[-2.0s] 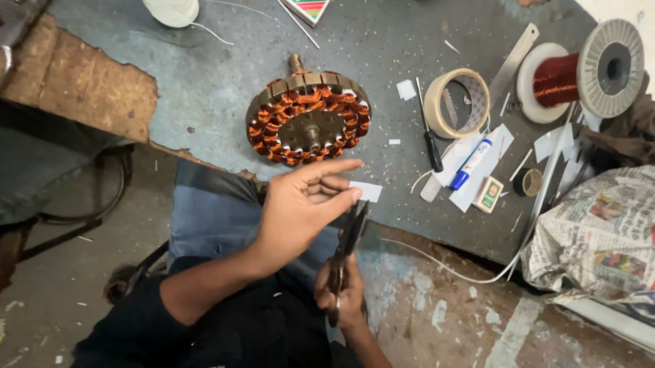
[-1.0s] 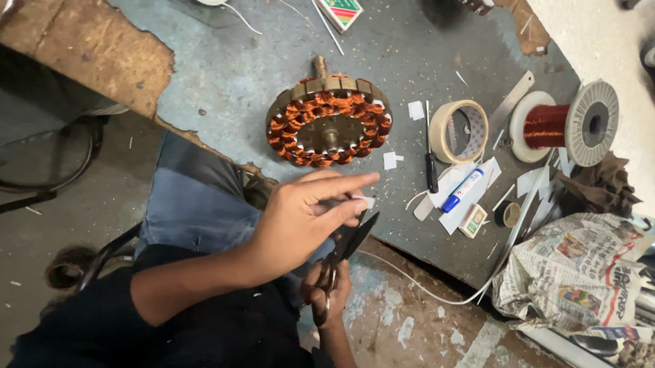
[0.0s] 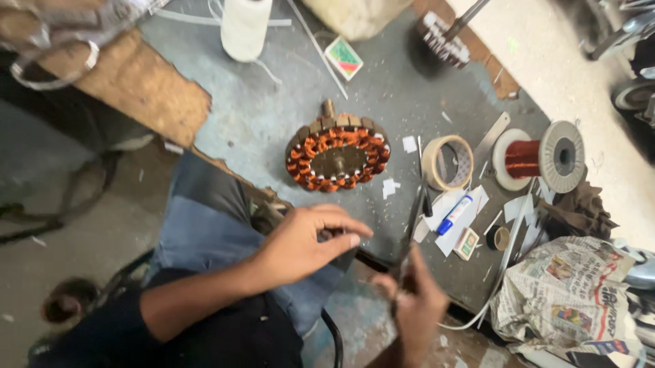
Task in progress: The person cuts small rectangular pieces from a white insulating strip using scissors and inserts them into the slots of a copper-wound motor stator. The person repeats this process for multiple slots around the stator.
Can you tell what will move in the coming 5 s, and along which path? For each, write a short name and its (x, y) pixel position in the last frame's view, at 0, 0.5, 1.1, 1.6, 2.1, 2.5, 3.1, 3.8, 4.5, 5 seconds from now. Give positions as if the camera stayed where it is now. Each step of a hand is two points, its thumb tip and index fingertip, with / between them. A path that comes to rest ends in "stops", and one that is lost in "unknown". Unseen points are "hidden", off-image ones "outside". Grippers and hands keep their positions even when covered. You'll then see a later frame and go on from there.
copper-wound stator with shaft: (337, 154) (337, 154) (337, 154) (341, 196) (343, 202) (346, 204) (349, 208) (349, 208) (347, 210) (337, 216)
dark-handled steel scissors: (408, 250) (414, 190) stops
left hand: (356, 242)/(367, 230) (353, 244)/(360, 228) (348, 155)/(330, 80) (332, 225)/(351, 184) (337, 240)/(359, 204) (342, 238)/(363, 208) (343, 243)/(366, 210) (346, 243)/(364, 212) (346, 248)/(362, 212) (343, 270)/(347, 232)
right hand: (372, 278)/(413, 246) (400, 242)/(415, 219) (379, 246)/(384, 237) (364, 232)/(366, 244) (359, 230)/(371, 236) (351, 244)/(355, 240) (361, 241)/(354, 234) (362, 243)/(356, 239) (374, 240)/(370, 233) (346, 257)/(359, 225)

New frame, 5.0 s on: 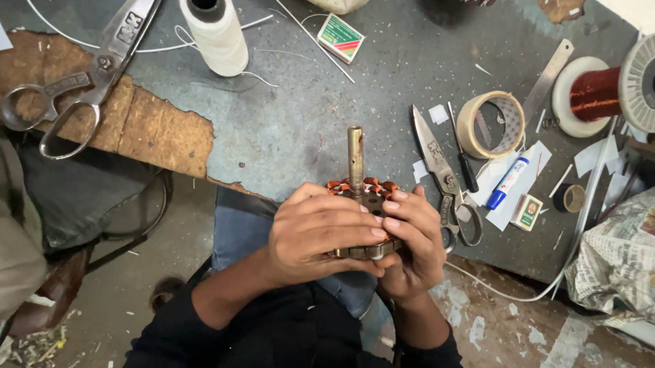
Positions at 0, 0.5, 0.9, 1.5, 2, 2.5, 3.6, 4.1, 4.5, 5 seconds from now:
copper-wound stator with shaft: (362, 218) (360, 209) (360, 195) (359, 166) (351, 151) stops
dark-handled steel scissors: (446, 179) (446, 179) (446, 179) (446, 179) (452, 181) (485, 189) (378, 265) (382, 265) (382, 267) (395, 260)
small white insulation piece: (420, 170) (420, 170) (420, 170) (420, 170) (420, 170) (415, 204) (409, 211) (411, 214) (404, 215) (399, 216)
left hand: (380, 270)/(376, 232) (368, 244)/(337, 177) (359, 219)/(367, 181) (362, 167)/(362, 132) (407, 242)/(416, 215) (395, 237)/(420, 215) (401, 215)/(397, 189) (402, 220)/(412, 203) (401, 218)/(405, 184) (399, 222)/(407, 194)
right hand: (381, 256)/(392, 218) (388, 239)/(405, 192) (394, 202)/(399, 206) (394, 180)/(396, 168) (450, 228)/(457, 196) (462, 234)/(490, 199) (356, 299)/(376, 243) (363, 289)/(376, 248) (356, 288)/(384, 240) (372, 284)/(391, 252)

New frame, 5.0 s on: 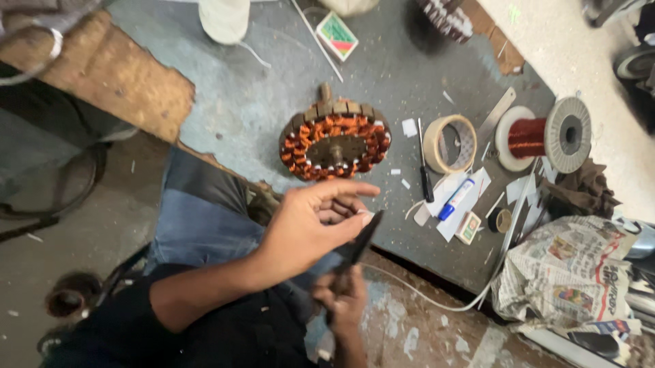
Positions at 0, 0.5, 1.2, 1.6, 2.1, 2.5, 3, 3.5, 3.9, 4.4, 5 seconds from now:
copper-wound stator with shaft: (335, 141) (335, 141) (338, 148) (339, 195) (341, 195) (348, 196) (350, 197) (349, 198) (341, 198) (336, 204) (346, 190)
dark-handled steel scissors: (351, 261) (410, 184) stops
small white insulation piece: (364, 214) (355, 234) (399, 228) (365, 233) (359, 225) (363, 227) (363, 230) (362, 229) (349, 236) hidden hidden
left hand: (364, 220)/(373, 195) (346, 235)/(356, 224) (352, 156)/(359, 115) (340, 229)/(349, 187) (338, 234)/(354, 190) (343, 232)/(358, 203) (345, 233)/(361, 205) (340, 239)/(360, 202) (337, 262)/(354, 202) (343, 261)/(348, 226) (339, 209)/(341, 174)
right hand: (321, 286)/(343, 257) (399, 229)/(409, 196) (400, 231)/(410, 223) (358, 230)/(367, 241) (357, 225)/(367, 231) (356, 237)/(362, 236) (356, 239)/(360, 235) (360, 244)/(362, 235) (350, 246)/(380, 204) (352, 260)/(361, 222) (371, 221)/(402, 203)

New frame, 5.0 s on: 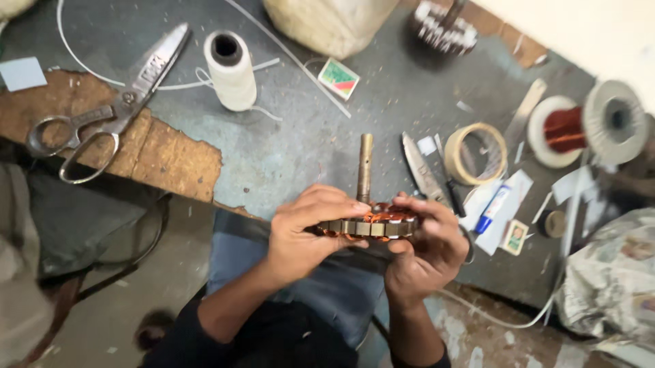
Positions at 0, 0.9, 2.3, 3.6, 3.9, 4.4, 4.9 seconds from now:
copper-wound stator with shaft: (363, 224) (355, 195) (351, 178) stops
dark-handled steel scissors: (434, 192) (434, 192) (434, 192) (434, 192) (438, 199) (410, 301) (377, 287)
long white insulating strip: (571, 215) (571, 215) (541, 256) (498, 227) (445, 181) (454, 203) (442, 230)
left hand: (365, 238)/(360, 206) (324, 186)/(325, 158) unknown
right hand: (396, 248)/(426, 225) (359, 226)/(366, 215) (527, 349)/(534, 361) (501, 279)/(511, 266) (440, 250)/(447, 218) (387, 326)/(414, 285) (363, 330)/(369, 274)

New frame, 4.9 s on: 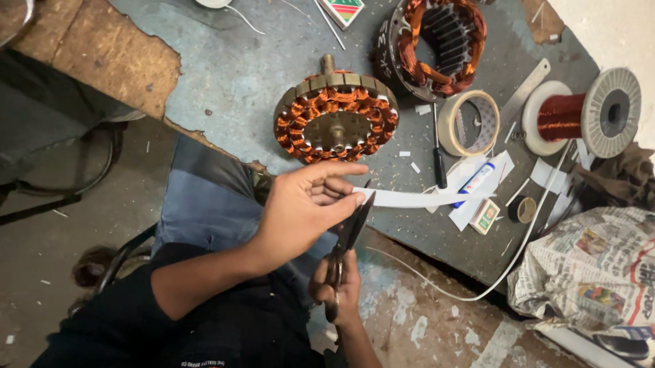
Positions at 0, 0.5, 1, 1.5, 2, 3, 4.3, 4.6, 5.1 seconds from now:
copper-wound stator with shaft: (336, 118) (336, 118) (336, 118) (336, 118) (336, 118) (341, 170) (348, 182) (347, 183) (345, 188)
dark-handled steel scissors: (341, 250) (347, 249) (338, 251) (407, 234) (424, 172) stops
long white insulating strip: (420, 200) (438, 191) stops
small white insulation piece: hidden (361, 198) (359, 196) (365, 207) (371, 216) (379, 212) (367, 209) (367, 209) (363, 216)
left hand: (358, 200)/(364, 170) (355, 202)/(367, 175) (355, 201)/(360, 165) (358, 213)/(372, 201) (362, 220)/(372, 205) (340, 202)/(356, 147) (350, 213)/(371, 182) (349, 214)/(370, 183) (341, 224)/(369, 187)
right hand: (319, 291)/(334, 238) (327, 291)/(334, 242) (306, 273)/(338, 229) (373, 260)/(407, 221) (413, 219)/(426, 192) (375, 212)/(387, 220) (361, 214)/(364, 210) (361, 211)/(365, 211) (368, 222)/(359, 213)

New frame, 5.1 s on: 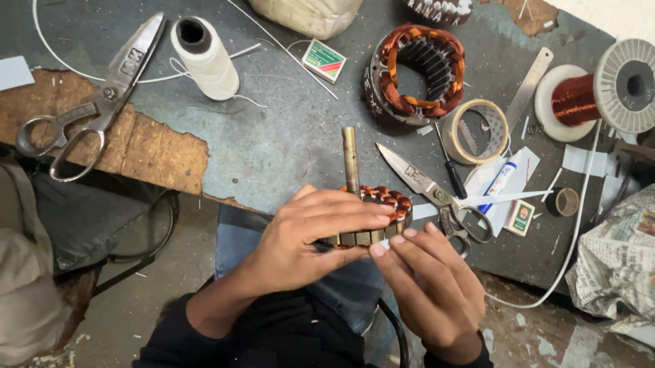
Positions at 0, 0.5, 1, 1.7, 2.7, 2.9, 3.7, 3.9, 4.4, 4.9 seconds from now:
copper-wound stator with shaft: (362, 220) (363, 219) (355, 226) (352, 221) (345, 176) stops
dark-handled steel scissors: (435, 194) (435, 194) (435, 194) (435, 194) (435, 194) (435, 194) (524, 265) (492, 314) (388, 282) (393, 279)
long white insulating strip: (467, 202) (467, 202) (467, 202) (467, 202) (467, 202) (467, 202) (451, 239) (450, 214) (440, 215) (428, 191)
small white insulation piece: (383, 244) (381, 244) (371, 263) hidden hidden hidden hidden hidden hidden hidden
left hand: (365, 255)/(382, 217) (365, 256)/(380, 218) (370, 276)/(371, 234) (368, 256)/(351, 200) (358, 172)/(361, 142) (345, 161)/(339, 131) (376, 248)/(388, 231) (391, 232)/(397, 213) (382, 231)/(382, 209) (378, 238)/(390, 218)
right hand: (390, 249)/(377, 243) (389, 255)/(383, 245) (370, 267)/(387, 227) (373, 251)/(394, 212) (398, 192)/(401, 180) (474, 214)/(475, 197) (490, 271)/(534, 249) (442, 325)/(477, 294) (377, 328)/(384, 265) (381, 325)/(387, 260)

